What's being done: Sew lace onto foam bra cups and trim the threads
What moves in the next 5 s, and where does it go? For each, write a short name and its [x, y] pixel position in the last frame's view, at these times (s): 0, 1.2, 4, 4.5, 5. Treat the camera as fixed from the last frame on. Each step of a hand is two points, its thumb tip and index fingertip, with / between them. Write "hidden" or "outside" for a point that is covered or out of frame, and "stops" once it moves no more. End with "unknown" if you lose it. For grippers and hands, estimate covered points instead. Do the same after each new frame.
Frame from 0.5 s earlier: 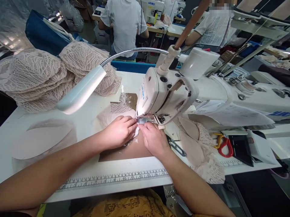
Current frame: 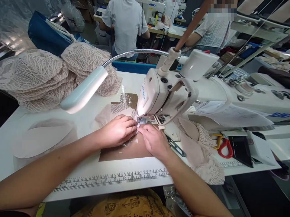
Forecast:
pale pink foam bra cup with lace: [117, 117] [107, 112] [102, 110] stops
pale pink foam bra cup with lace: [45, 140] [45, 140] [34, 180] [129, 156] [128, 153]
left hand: [135, 133]/[138, 129] [126, 117]/[130, 112] [37, 158]/[46, 153] [124, 145]/[138, 131] [129, 128]/[132, 123]
right hand: [145, 133]/[137, 128] [144, 131]/[137, 126] [145, 133]/[137, 129] [145, 138]/[141, 139] [139, 143]/[137, 142]

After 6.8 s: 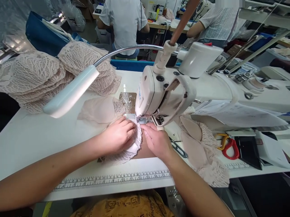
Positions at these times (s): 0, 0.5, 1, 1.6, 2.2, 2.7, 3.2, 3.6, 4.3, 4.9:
pale pink foam bra cup with lace: [122, 142] [122, 142] [122, 142] [121, 141] [120, 142] [120, 141] [121, 141] [121, 141] [119, 137] [119, 134]
left hand: [135, 137]/[137, 132] [132, 133]/[136, 129] [136, 131]/[131, 134] [135, 131]/[134, 133] [134, 128]/[131, 133] [136, 135]/[139, 132] [136, 131]/[138, 125] [136, 133]/[138, 126] [133, 129]/[135, 120] [134, 136]/[138, 128]
right hand: [146, 131]/[139, 127] [145, 132]/[137, 130] [143, 134]/[137, 135] [142, 134]/[137, 131] [140, 133]/[137, 137] [144, 134]/[137, 134] [144, 132]/[137, 131] [144, 132]/[138, 132] [145, 130]/[137, 124] [143, 130]/[136, 126]

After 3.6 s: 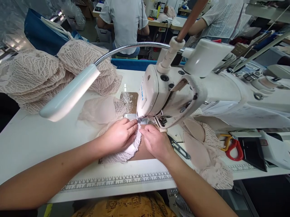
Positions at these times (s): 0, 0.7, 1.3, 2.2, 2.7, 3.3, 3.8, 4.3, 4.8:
pale pink foam bra cup with lace: [122, 142] [120, 138] [120, 135] [122, 131] [123, 127] [122, 123] stops
left hand: [137, 134]/[139, 126] [135, 129]/[136, 121] [136, 137]/[140, 129] [134, 131]/[140, 126] [135, 131]/[139, 123] [133, 137]/[136, 120] [120, 139]/[113, 144] [120, 131]/[116, 136] [126, 132]/[131, 133]
right hand: [146, 133]/[139, 132] [147, 131]/[138, 124] [145, 131]/[137, 127] [145, 130]/[139, 126] [145, 132]/[138, 127] [146, 132]/[137, 127] [139, 144]/[133, 142] [136, 145]/[132, 144] [144, 138]/[135, 134]

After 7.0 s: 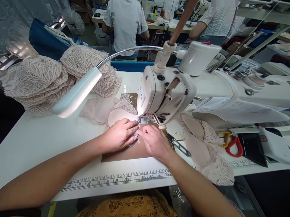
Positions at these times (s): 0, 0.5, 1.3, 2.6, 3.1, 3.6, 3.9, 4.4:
left hand: [137, 138]/[140, 129] [138, 140]/[140, 128] [137, 138]/[141, 128] [133, 141]/[139, 132] [132, 142]/[138, 136] [132, 144]/[138, 138] [134, 132]/[139, 127] [134, 136]/[139, 128]
right hand: [145, 135]/[138, 134] [145, 135]/[139, 132] [146, 138]/[139, 136] [136, 144]/[134, 137] [142, 141]/[136, 138] [146, 138]/[138, 135] stops

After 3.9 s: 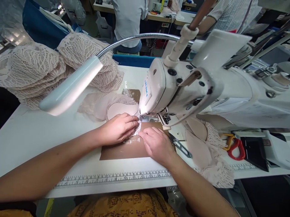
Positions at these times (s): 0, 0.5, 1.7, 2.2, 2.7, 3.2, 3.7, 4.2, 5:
pale pink foam bra cup with lace: [122, 115] [123, 115] [120, 109] [119, 107] [121, 116] [123, 126] [123, 124] [123, 122] [121, 118]
left hand: [135, 130]/[140, 125] [135, 134]/[141, 126] [134, 125]/[141, 121] [134, 124]/[138, 116] unknown
right hand: [147, 138]/[139, 135] [146, 137]/[139, 136] [148, 130]/[140, 122] [147, 130]/[140, 123] [150, 129]/[142, 124] [149, 130]/[142, 125] [148, 139]/[141, 139] [148, 138]/[140, 136] [147, 135]/[140, 132]

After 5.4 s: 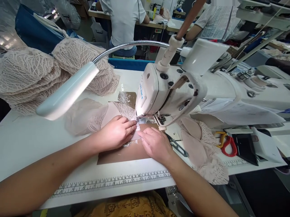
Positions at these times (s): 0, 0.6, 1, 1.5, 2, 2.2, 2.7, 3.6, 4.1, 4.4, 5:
pale pink foam bra cup with lace: [118, 120] [118, 120] [116, 116] [113, 113] [107, 113] [112, 136] [120, 147] [118, 152] [117, 159] [116, 161] [117, 158]
black thread snips: [178, 147] [178, 147] [178, 147] [178, 147] hidden hidden hidden [138, 130] [136, 134] [136, 136] [139, 131]
left hand: [133, 133]/[137, 128] [133, 133]/[137, 128] [132, 130]/[136, 123] [130, 129]/[135, 119] [121, 123]/[126, 122] [120, 152]/[125, 155] [121, 134]/[126, 117] [126, 133]/[129, 133] [128, 139]/[122, 143] [128, 140]/[119, 144] [128, 137]/[129, 139]
right hand: [144, 137]/[137, 134] [144, 136]/[137, 132] [142, 135]/[136, 129] [141, 135]/[135, 129] [149, 138]/[142, 133] [167, 144]/[161, 135] [174, 143]/[165, 137] [133, 133]/[127, 126] [130, 137]/[127, 133] [131, 138]/[127, 135] [132, 137]/[133, 134]

